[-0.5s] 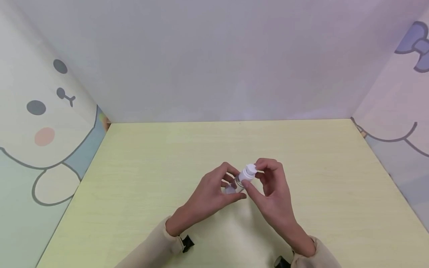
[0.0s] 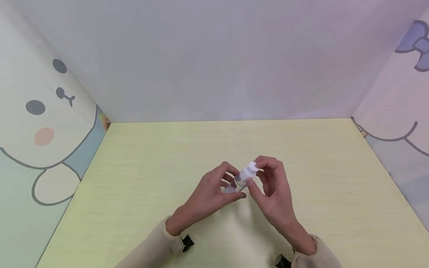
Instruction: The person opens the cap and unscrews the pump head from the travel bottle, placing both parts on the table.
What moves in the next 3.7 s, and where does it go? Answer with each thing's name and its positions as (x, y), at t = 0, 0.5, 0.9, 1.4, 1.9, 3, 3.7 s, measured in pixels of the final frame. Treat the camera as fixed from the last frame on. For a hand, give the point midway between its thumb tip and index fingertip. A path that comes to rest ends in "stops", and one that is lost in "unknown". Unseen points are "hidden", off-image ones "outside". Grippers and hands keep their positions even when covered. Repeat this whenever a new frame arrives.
clear travel bottle: (235, 185) (234, 185) (228, 184) (222, 182) (222, 181) (222, 180) (219, 175)
white pump head: (249, 171) (250, 164) (246, 160) (239, 162) (239, 164) (238, 169) (237, 171)
left hand: (242, 189) (241, 189) (235, 188) (229, 186) (227, 185) (227, 183) (225, 178)
right hand: (253, 175) (254, 166) (247, 161) (240, 162) (239, 165) (237, 169) (239, 171)

